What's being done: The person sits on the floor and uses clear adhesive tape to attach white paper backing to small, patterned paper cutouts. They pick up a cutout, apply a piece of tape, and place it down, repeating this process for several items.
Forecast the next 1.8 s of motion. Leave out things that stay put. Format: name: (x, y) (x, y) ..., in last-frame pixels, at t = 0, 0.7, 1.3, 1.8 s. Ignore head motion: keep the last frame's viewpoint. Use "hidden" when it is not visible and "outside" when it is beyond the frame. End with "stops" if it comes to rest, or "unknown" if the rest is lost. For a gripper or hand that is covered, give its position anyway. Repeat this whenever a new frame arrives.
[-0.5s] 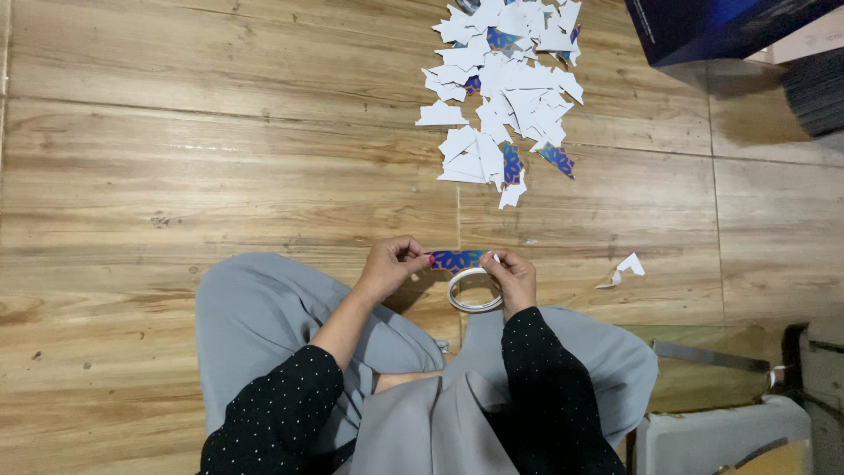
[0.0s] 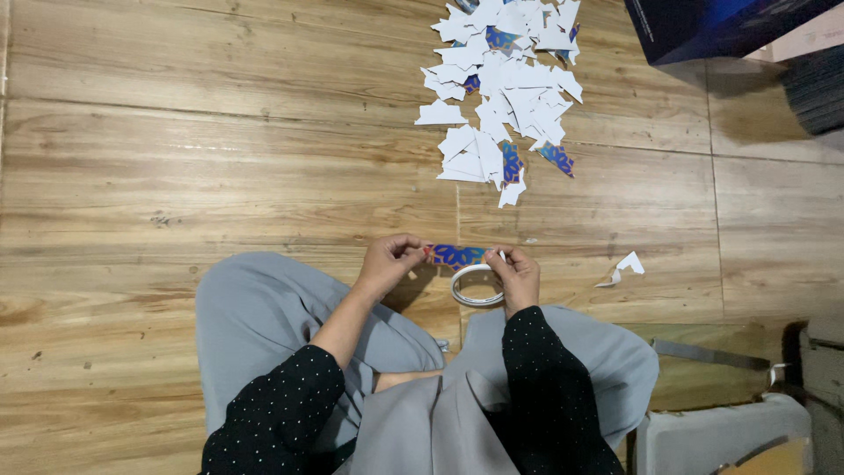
patterned paper cutout with white back: (456, 256) (438, 242) (449, 247) (464, 244)

